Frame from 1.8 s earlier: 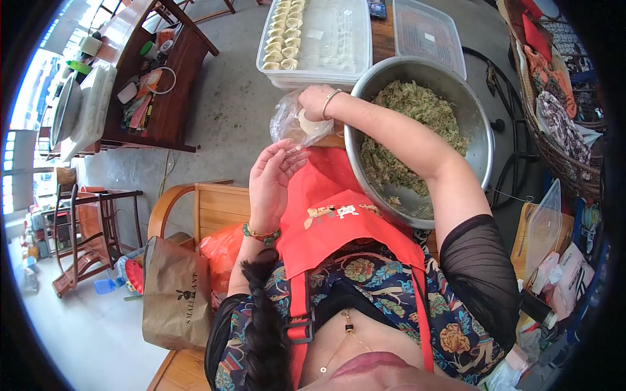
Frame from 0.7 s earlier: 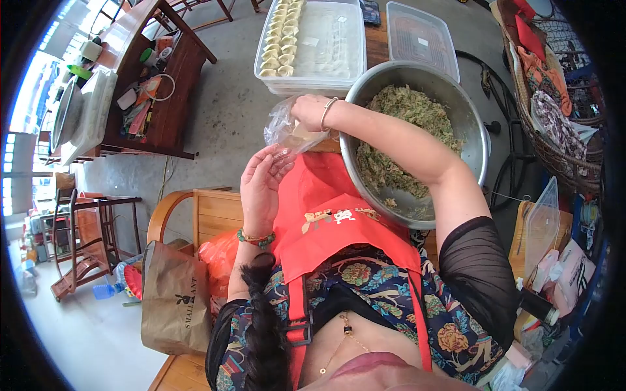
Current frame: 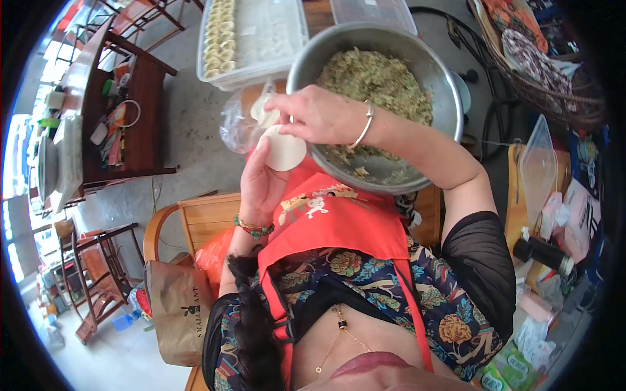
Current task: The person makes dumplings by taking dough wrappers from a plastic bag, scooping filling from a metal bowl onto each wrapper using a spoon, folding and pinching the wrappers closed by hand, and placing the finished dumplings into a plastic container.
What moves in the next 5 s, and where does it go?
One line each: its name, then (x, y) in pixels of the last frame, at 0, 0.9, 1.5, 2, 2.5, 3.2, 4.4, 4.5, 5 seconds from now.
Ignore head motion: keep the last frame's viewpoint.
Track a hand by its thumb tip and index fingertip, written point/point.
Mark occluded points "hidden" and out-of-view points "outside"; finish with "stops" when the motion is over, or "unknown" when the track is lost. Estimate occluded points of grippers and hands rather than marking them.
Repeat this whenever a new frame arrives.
round dough wrapper / dumpling: (285, 149) (298, 142) (296, 141) (298, 140) (298, 141) (298, 139) (323, 133) stops
metal spoon: hidden (408, 130) (375, 145) (370, 157) (373, 157) (369, 166) (346, 126) (352, 124) (354, 138)
left hand: (259, 139)/(278, 123) (291, 130)/(301, 120) (288, 129)/(299, 119) (292, 130)/(302, 119) (294, 130)/(302, 118) (293, 130)/(301, 118) (303, 115)/(330, 110) (300, 115)/(327, 109) (302, 115)/(333, 111)
right hand: (283, 126)/(271, 108) (421, 139)/(419, 136) (390, 153)/(389, 151) (391, 166)/(386, 163) (391, 167)/(391, 166) (386, 171)/(380, 168) (383, 149)/(373, 133) (389, 147)/(379, 134) (388, 152)/(379, 143)

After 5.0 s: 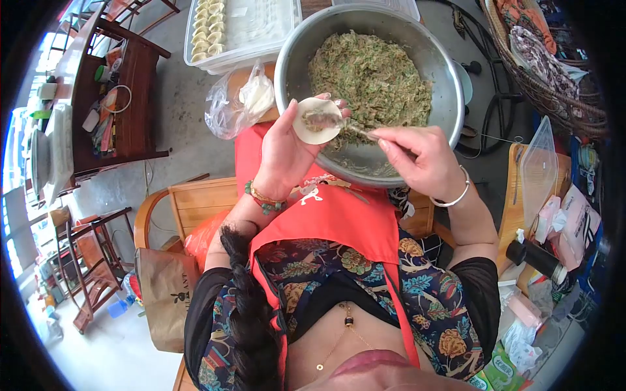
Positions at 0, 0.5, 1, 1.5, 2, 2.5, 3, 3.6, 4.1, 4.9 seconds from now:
metal spoon: (348, 127) (352, 122) (394, 130) hidden hidden hidden hidden hidden hidden hidden
left hand: (293, 100)/(328, 96) (296, 101)/(330, 98) (282, 102)/(315, 96) (282, 102)/(320, 98) (291, 106)/(339, 115) (332, 127)/(338, 117) (323, 127)/(325, 119) (324, 126)/(323, 118) (329, 130)/(331, 121) (329, 127)/(326, 120)
right hand: (384, 145)/(376, 134) (386, 140)/(378, 130) (401, 136)/(402, 137) (359, 152)/(357, 125) (335, 132)/(337, 126) (341, 126)/(346, 116) (348, 128)/(349, 117) (347, 129)/(349, 120) stops

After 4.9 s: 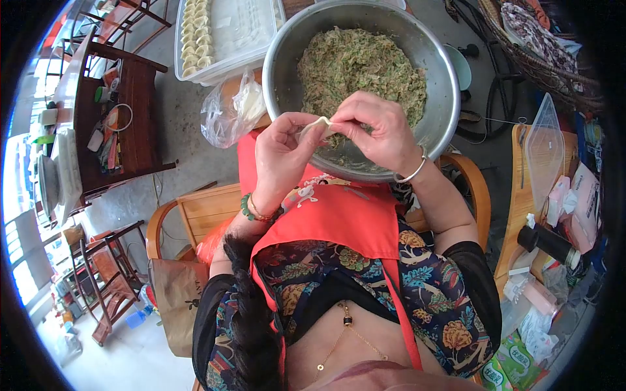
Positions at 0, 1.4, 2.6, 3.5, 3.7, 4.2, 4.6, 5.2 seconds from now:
round dough wrapper / dumpling: (318, 127) (321, 121) (333, 119) (330, 119) (328, 117) (332, 121) (335, 124) (328, 122)
left hand: (320, 128)/(317, 120) (320, 119)/(322, 113) (319, 124)/(317, 118) (316, 124)/(318, 113) (311, 117)/(320, 101) (277, 107)/(342, 113) (272, 108)/(338, 108) (282, 109)/(329, 102)
right hand: (337, 124)/(339, 120) (339, 121)/(338, 112) (333, 127)/(334, 114) (332, 120)/(334, 109) (334, 120)/(341, 113) (332, 129)/(324, 119) (327, 137)/(314, 118) (326, 133)/(310, 116)

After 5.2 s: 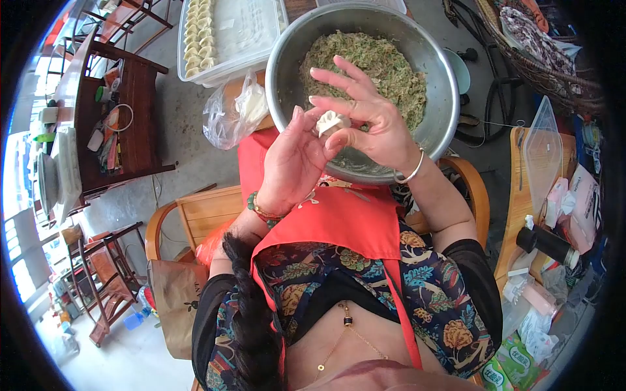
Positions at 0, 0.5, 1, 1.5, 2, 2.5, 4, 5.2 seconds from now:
round dough wrapper / dumpling: (332, 123) (326, 117) (308, 110) (243, 90) outside outside hidden hidden
round dough wrapper / dumpling: hidden hidden hidden (247, 100) (247, 100) (247, 100) (239, 108) (276, 135)
left hand: (286, 110)/(332, 104) (298, 112)/(326, 97) (300, 120)/(308, 93) (234, 115)/(251, 94) (205, 130)/(216, 115) (207, 128)/(216, 115) (205, 155)/(212, 139) (264, 123)/(279, 109)
right hand: (330, 134)/(314, 117) (328, 128)/(314, 104) (316, 117)/(304, 92) (256, 79)/(247, 74) outside outside (233, 102)/(230, 99) (394, 137)/(397, 136)

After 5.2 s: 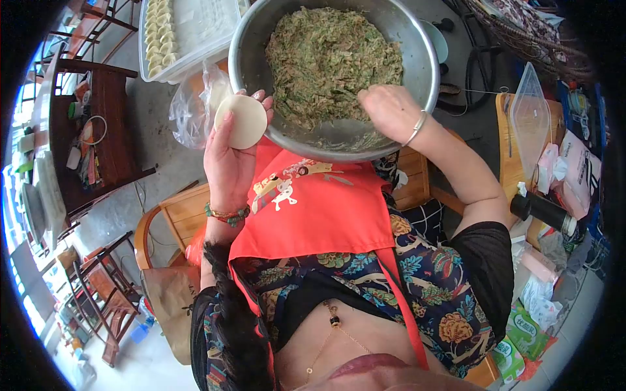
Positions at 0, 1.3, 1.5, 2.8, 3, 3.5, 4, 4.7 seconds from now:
round dough wrapper / dumpling: (242, 122) (249, 119) (251, 118) (271, 107) (278, 105) (277, 97) (275, 98) (281, 102)
metal spoon: (352, 94) (338, 120) (338, 124) (310, 92) (304, 98) (304, 92) (311, 79) (317, 96)
right hand: (372, 110)/(374, 108) (359, 128)/(360, 128) (358, 132)/(360, 132) (349, 110)/(339, 99) (341, 122)/(328, 105) (349, 115)/(333, 97) (357, 98)/(346, 87) (358, 110)/(347, 100)

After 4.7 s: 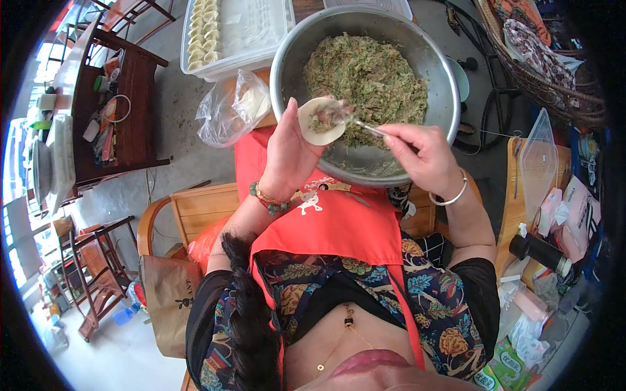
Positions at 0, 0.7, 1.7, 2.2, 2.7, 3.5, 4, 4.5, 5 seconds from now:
round dough wrapper / dumpling: (321, 121) (311, 123) (328, 136) (323, 134) (319, 136) (315, 128) (314, 134) (314, 132) (319, 129)
left hand: (290, 99)/(330, 96) (280, 103)/(319, 100) (301, 115)/(340, 122) (326, 132)/(329, 123) (325, 133)/(326, 123) (315, 127)/(317, 120) (324, 132)/(319, 121) (320, 130)/(319, 122) (317, 126)/(316, 115)
right hand: (390, 140)/(381, 129) (368, 156)/(374, 140) (338, 127)/(343, 121) (340, 128)/(341, 115) (340, 128)/(339, 122) (336, 126)/(337, 123) (336, 131)/(335, 121) (338, 134)/(340, 124) (340, 125)/(341, 119)

